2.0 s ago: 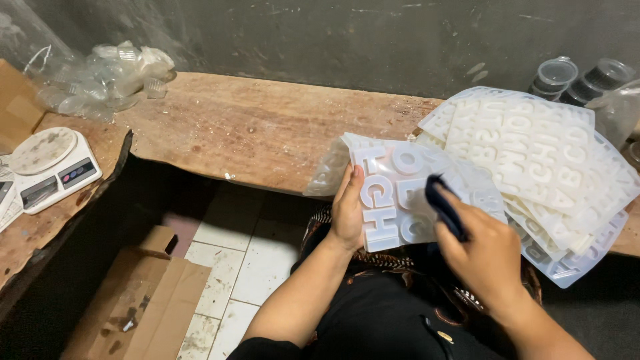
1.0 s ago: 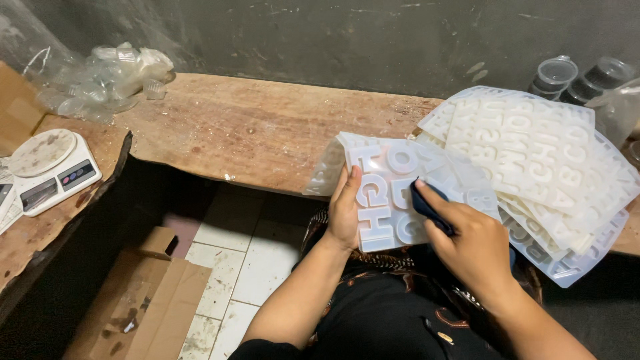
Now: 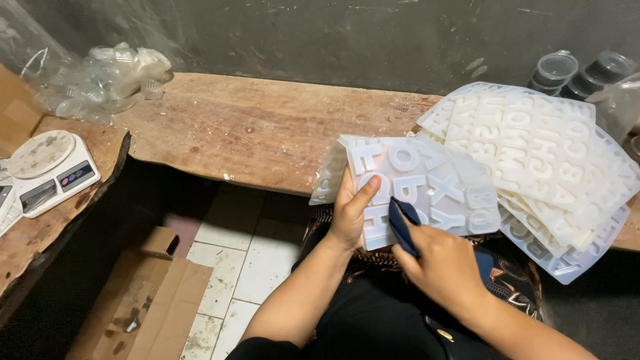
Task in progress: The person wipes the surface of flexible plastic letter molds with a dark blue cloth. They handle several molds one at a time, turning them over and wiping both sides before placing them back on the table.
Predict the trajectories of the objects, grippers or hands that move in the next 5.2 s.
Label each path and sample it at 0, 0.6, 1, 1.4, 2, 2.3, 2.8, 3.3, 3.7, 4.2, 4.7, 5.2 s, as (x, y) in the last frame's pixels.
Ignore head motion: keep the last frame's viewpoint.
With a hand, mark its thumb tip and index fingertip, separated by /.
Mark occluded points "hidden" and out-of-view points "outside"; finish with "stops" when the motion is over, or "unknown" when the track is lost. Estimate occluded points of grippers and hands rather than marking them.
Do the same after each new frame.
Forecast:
dark blue cloth: (404, 225) (423, 207) (435, 202) (421, 206) (432, 220) (427, 210) (417, 223) (449, 206) (418, 210) (423, 226) (432, 206) (401, 230)
left hand: (376, 179)/(371, 154) (389, 185)/(386, 152) (376, 180)/(375, 151) (378, 182)/(377, 151) (371, 177)/(371, 148) (375, 178)/(376, 150) (370, 175)/(371, 149) (370, 177)/(371, 150) (378, 181)/(372, 150) (366, 175)/(371, 149) (361, 172)/(369, 148) (355, 171)/(374, 154)
right hand: (399, 246)/(398, 227) (421, 230)/(414, 198) (435, 222)/(435, 215) (421, 229)/(413, 201) (435, 238)/(425, 216) (430, 229)/(415, 192) (414, 247)/(402, 206) (450, 224)/(446, 229) (411, 233)/(404, 204) (428, 246)/(410, 220) (430, 228)/(423, 196) (402, 251)/(385, 216)

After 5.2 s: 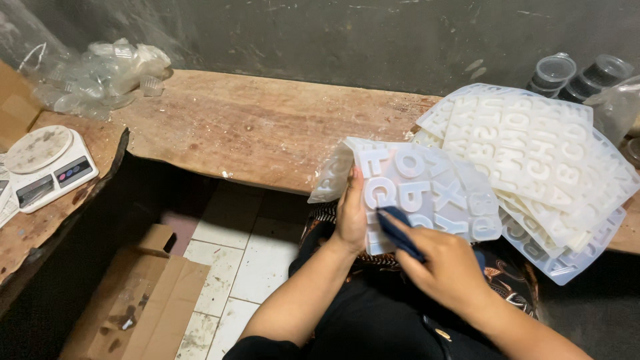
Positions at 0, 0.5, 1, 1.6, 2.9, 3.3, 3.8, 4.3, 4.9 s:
translucent silicone alphabet mold: (412, 182) (410, 181) (403, 179) (401, 177) (402, 180) (398, 178) (399, 180) (396, 179) (394, 182)
dark blue cloth: (399, 230) (400, 226) (399, 219) (377, 244) (399, 231) (425, 221) (404, 237) (419, 233) (447, 231)
left hand: (354, 171)/(373, 154) (351, 168)/(361, 148) (343, 167)/(354, 149) (330, 164)/(347, 144) (327, 164)/(350, 148) (322, 157)/(357, 145) stops
right hand: (400, 251)/(383, 216) (399, 249)/(389, 214) (396, 242)/(387, 205) (379, 268)/(359, 237) (401, 252)/(389, 224) (431, 241)/(414, 207) (408, 261)/(388, 227) (426, 254)/(408, 225) (452, 236)/(441, 199)

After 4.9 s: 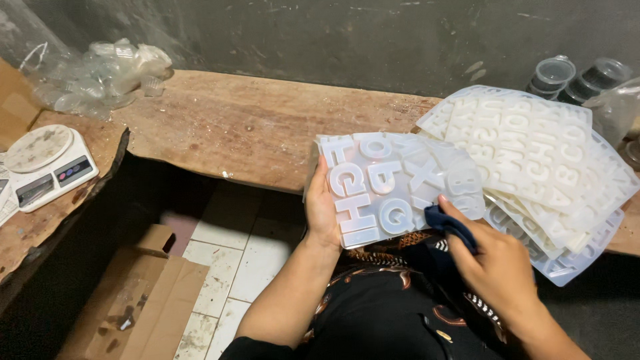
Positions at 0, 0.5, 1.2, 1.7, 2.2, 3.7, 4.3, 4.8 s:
translucent silicone alphabet mold: (395, 182) (390, 184) (391, 132) (356, 152) (336, 147) (370, 165) (370, 164) (403, 64)
dark blue cloth: (447, 232) (480, 211) (420, 199) (424, 219) (425, 226) (385, 201) (374, 216) (417, 208)
left hand: (323, 157)/(355, 146) (338, 152)/(348, 145) (401, 177)/(403, 143) (327, 147)/(330, 149) (295, 144)/(273, 138) (371, 172)/(381, 178) (349, 163)/(367, 162) (355, 7)/(379, 12)
right hand: (452, 236)/(442, 200) (467, 212)/(502, 168) (404, 188)/(411, 191) (436, 174)/(439, 172) (433, 187)/(427, 185) (382, 225)/(375, 207) (377, 235)/(369, 220) (423, 215)/(412, 197)

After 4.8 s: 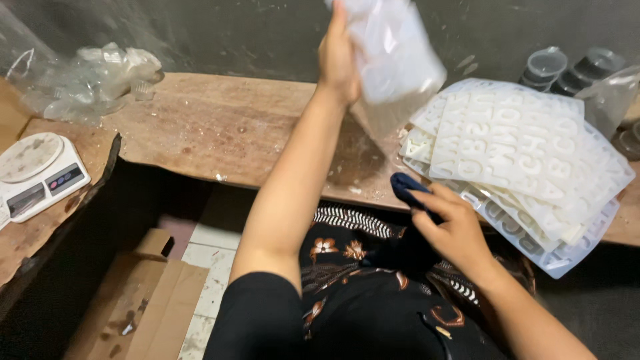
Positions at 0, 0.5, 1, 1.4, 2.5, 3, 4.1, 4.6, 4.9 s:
translucent silicone alphabet mold: (392, 60) (537, 30) (448, 161) (446, 165) (441, 170) (437, 170) (429, 167) (430, 167) (424, 165)
dark blue cloth: (410, 205) (418, 211) (420, 217) (399, 189) (413, 188) (415, 195) (405, 201) (436, 194) (434, 174)
left hand: (340, 3)/(366, 8) (393, 44)/(392, 29) (360, 151)/(369, 150) (377, 173)/(377, 160) (371, 186)/(369, 170) (368, 183)/(381, 176) (361, 186)/(360, 174) stops
right hand: (416, 212)/(405, 194) (422, 217)/(410, 203) (419, 211)/(413, 215) (396, 209)/(386, 192) (414, 203)/(407, 182) (415, 212)/(404, 187) (413, 214)/(407, 203) (436, 207)/(431, 199) (434, 191)/(428, 176)

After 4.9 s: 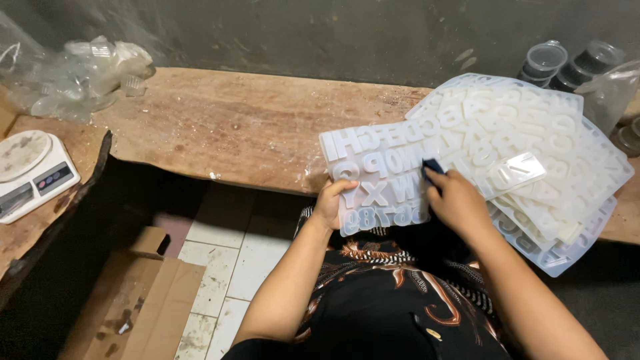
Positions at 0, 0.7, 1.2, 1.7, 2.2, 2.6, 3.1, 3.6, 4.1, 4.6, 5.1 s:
translucent silicone alphabet mold: (422, 163) (428, 164) (429, 170) (429, 170) (428, 170) (433, 170) (430, 170) (424, 167) (422, 178) (420, 174) (410, 173)
dark blue cloth: (432, 172) (425, 176) (383, 201) (367, 202) (369, 207) (375, 199) (377, 203) (399, 210) (398, 210) (397, 194) (389, 222)
left hand: (359, 184)/(358, 167) (361, 165)/(362, 158) (350, 154)/(377, 147) (351, 161)/(380, 157) (348, 158)/(377, 154) (356, 164)/(384, 159) (346, 158)/(378, 151) (338, 156)/(363, 144) (384, 193)/(388, 196) (368, 199)/(368, 189) (361, 190)/(363, 185)
right hand: (432, 189)/(426, 174) (425, 196)/(419, 174) (383, 223)/(374, 198) (370, 229)/(356, 205) (371, 230)/(358, 207) (376, 220)/(365, 196) (377, 227)/(369, 205) (399, 232)/(394, 201) (390, 221)/(406, 220) (381, 203)/(386, 195) (383, 235)/(397, 231)

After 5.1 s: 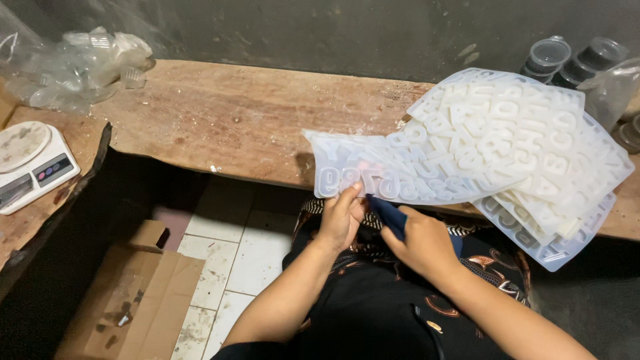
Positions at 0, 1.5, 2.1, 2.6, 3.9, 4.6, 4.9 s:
translucent silicone alphabet mold: (412, 168) (408, 169) (407, 172) (405, 167) (402, 174) (394, 169) (382, 153)
dark blue cloth: (390, 216) (396, 215) (402, 213) (404, 196) (395, 209) (397, 203) (415, 193)
left hand: (363, 184)/(365, 179) (358, 188)/(368, 181) (358, 188)/(366, 177) (353, 187)/(361, 177) (380, 192)/(371, 181) (379, 190)/(378, 179) (380, 182)/(384, 171)
right hand: (384, 229)/(398, 225) (390, 227)/(401, 224) (398, 225)/(413, 223) (391, 212)/(414, 217) (391, 219)/(397, 205) (390, 218)/(400, 204) (395, 200)/(406, 175)

